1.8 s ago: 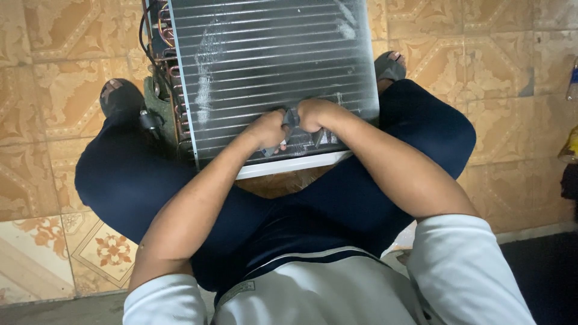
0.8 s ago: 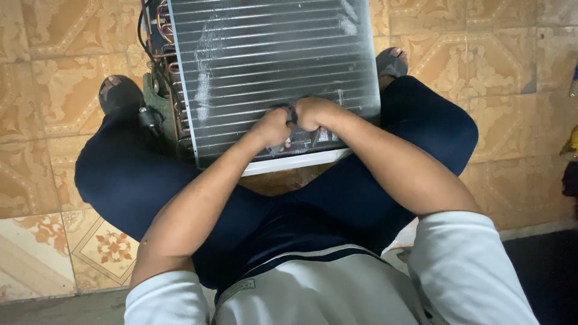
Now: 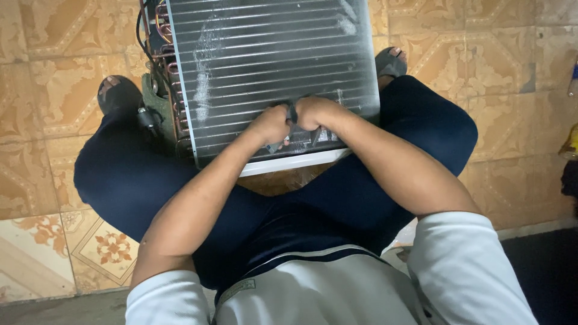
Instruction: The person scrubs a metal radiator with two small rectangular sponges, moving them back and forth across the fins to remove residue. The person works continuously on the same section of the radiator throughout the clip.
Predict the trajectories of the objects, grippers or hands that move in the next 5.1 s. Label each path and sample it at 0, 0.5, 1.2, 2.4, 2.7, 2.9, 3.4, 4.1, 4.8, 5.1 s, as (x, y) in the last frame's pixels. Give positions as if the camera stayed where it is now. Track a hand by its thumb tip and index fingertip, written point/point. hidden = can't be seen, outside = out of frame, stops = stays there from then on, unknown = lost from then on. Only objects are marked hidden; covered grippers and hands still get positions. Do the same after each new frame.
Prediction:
left hand: (291, 127)/(290, 123) (291, 129)/(290, 126) (295, 129)/(296, 127) (290, 129)/(289, 124) (291, 128)/(290, 122) (292, 133)/(289, 127) (292, 125)/(294, 123) (289, 121)/(286, 111) stops

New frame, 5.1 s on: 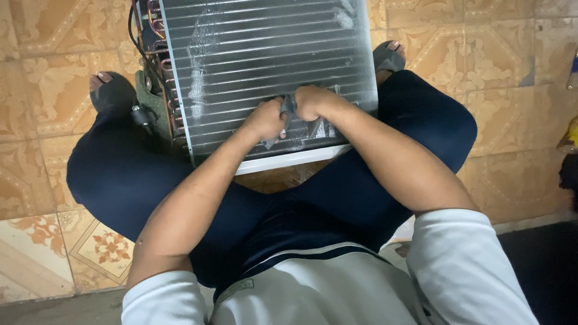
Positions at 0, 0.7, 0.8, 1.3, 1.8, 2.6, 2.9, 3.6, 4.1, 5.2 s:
light gray rectangular pad with white band: (278, 122) (277, 109) (276, 112) (275, 117) (277, 120) (276, 111) (273, 115) (276, 119) (271, 117) (281, 128)
dark gray rectangular pad: (312, 124) (317, 114) (316, 116) (314, 123) (312, 123) (315, 115) (314, 120) (311, 121) (311, 121) (326, 122)
left hand: (289, 122)/(284, 109) (290, 111)/(288, 100) (289, 110)/(287, 100) (282, 115)/(281, 108) (284, 117)/(282, 108) (288, 111)/(288, 105) (283, 115)/(281, 106) (284, 117)/(282, 107) (279, 115)/(276, 106) (295, 131)/(293, 122)
right hand: (306, 109)/(311, 115) (305, 100)/(308, 101) (303, 100)/(307, 100) (304, 113)/(310, 114) (301, 109)/(308, 114) (301, 103)/(305, 103) (304, 111)/(307, 109) (302, 109)/(306, 106) (302, 108)/(308, 111) (316, 112)/(317, 114)

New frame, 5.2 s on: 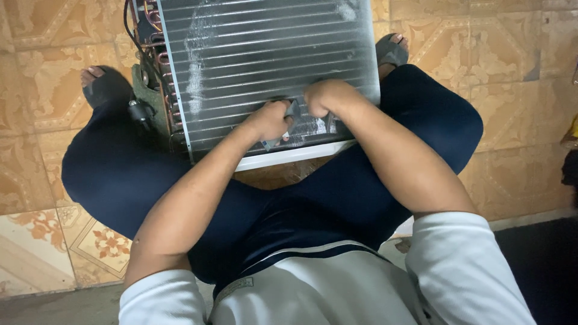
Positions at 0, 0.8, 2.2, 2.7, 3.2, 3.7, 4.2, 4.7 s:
dark gray rectangular pad: (326, 118) (321, 121) (318, 123) (320, 124) (317, 128) (317, 123) stops
left hand: (294, 128)/(292, 119) (297, 127)/(295, 119) (298, 126)/(299, 120) (297, 119)/(298, 122) (298, 120)/(297, 125) (291, 113)/(294, 111) stops
right hand: (316, 107)/(317, 109) (316, 110)/(321, 115) (311, 112)/(317, 121) (312, 115)/(320, 122) (308, 116)/(317, 126) (311, 107)/(317, 114) (315, 111)/(321, 120) (313, 110)/(320, 120)

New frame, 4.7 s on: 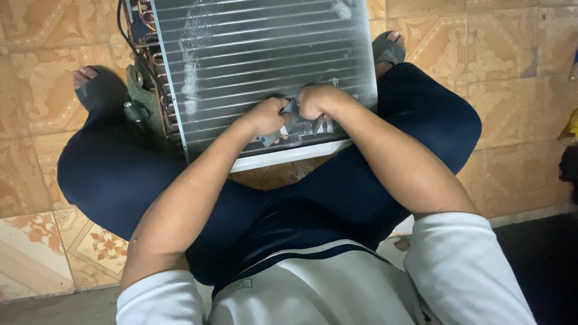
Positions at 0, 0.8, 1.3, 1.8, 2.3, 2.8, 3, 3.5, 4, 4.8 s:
right hand: (312, 110)/(318, 119) (314, 108)/(319, 120) (312, 110)/(319, 121) (307, 114)/(314, 121) (313, 104)/(318, 106) (312, 109)/(316, 113) (312, 109)/(316, 113) (310, 109)/(314, 115) (311, 110)/(317, 118) (311, 108)/(319, 115)

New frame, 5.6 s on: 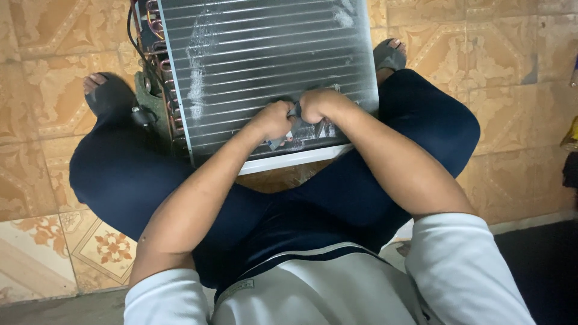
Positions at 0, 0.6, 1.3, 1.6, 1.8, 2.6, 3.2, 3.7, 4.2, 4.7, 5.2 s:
light gray rectangular pad with white band: (284, 125) (285, 126) (286, 128) (286, 127) (286, 128) (289, 135) stops
dark gray rectangular pad: (318, 124) (317, 125) (316, 126) (316, 126) (316, 125) (325, 128) (324, 130) (324, 130) (323, 131) (325, 134) (327, 137)
left hand: (297, 126)/(296, 116) (297, 127)/(296, 120) (295, 128)/(296, 126) (295, 129)/(295, 126) (295, 130)/(296, 128) (301, 138)/(302, 137) (300, 138)/(302, 139) (300, 140)/(301, 138) (299, 140)/(300, 140) (303, 136)/(302, 142) (303, 130)/(303, 137)
right hand: (312, 113)/(319, 120) (312, 114)/(318, 120) (311, 113)/(318, 122) (313, 115)/(321, 126) (313, 115)/(322, 126) (317, 115)/(325, 124) (315, 119)/(322, 127) (316, 122)/(323, 129) (317, 124)/(322, 131) (320, 128)/(324, 134) (318, 130)/(323, 133)

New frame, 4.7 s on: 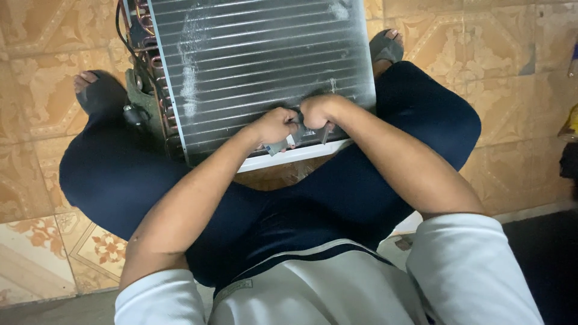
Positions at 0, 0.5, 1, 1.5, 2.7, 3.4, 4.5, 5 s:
light gray rectangular pad with white band: (285, 134) (286, 134) (271, 123) (276, 122) (259, 102) (266, 130) (272, 115) (258, 103)
dark gray rectangular pad: (322, 129) (324, 132) (332, 103) (335, 92) (332, 89) (327, 92) (310, 122) (339, 92)
left hand: (299, 132)/(299, 138) (299, 126)/(299, 133) (283, 122)/(283, 116) (279, 121)/(287, 99) (264, 98)/(266, 107) (272, 127)/(274, 116) (268, 116)/(275, 104) (266, 105)/(264, 105)
right hand: (317, 123)/(321, 129) (315, 125)/(320, 128) (328, 104)/(334, 82) (352, 99)/(338, 80) (316, 103)/(337, 100) (311, 109)/(323, 97) (319, 136)/(314, 123) (323, 108)/(344, 100)

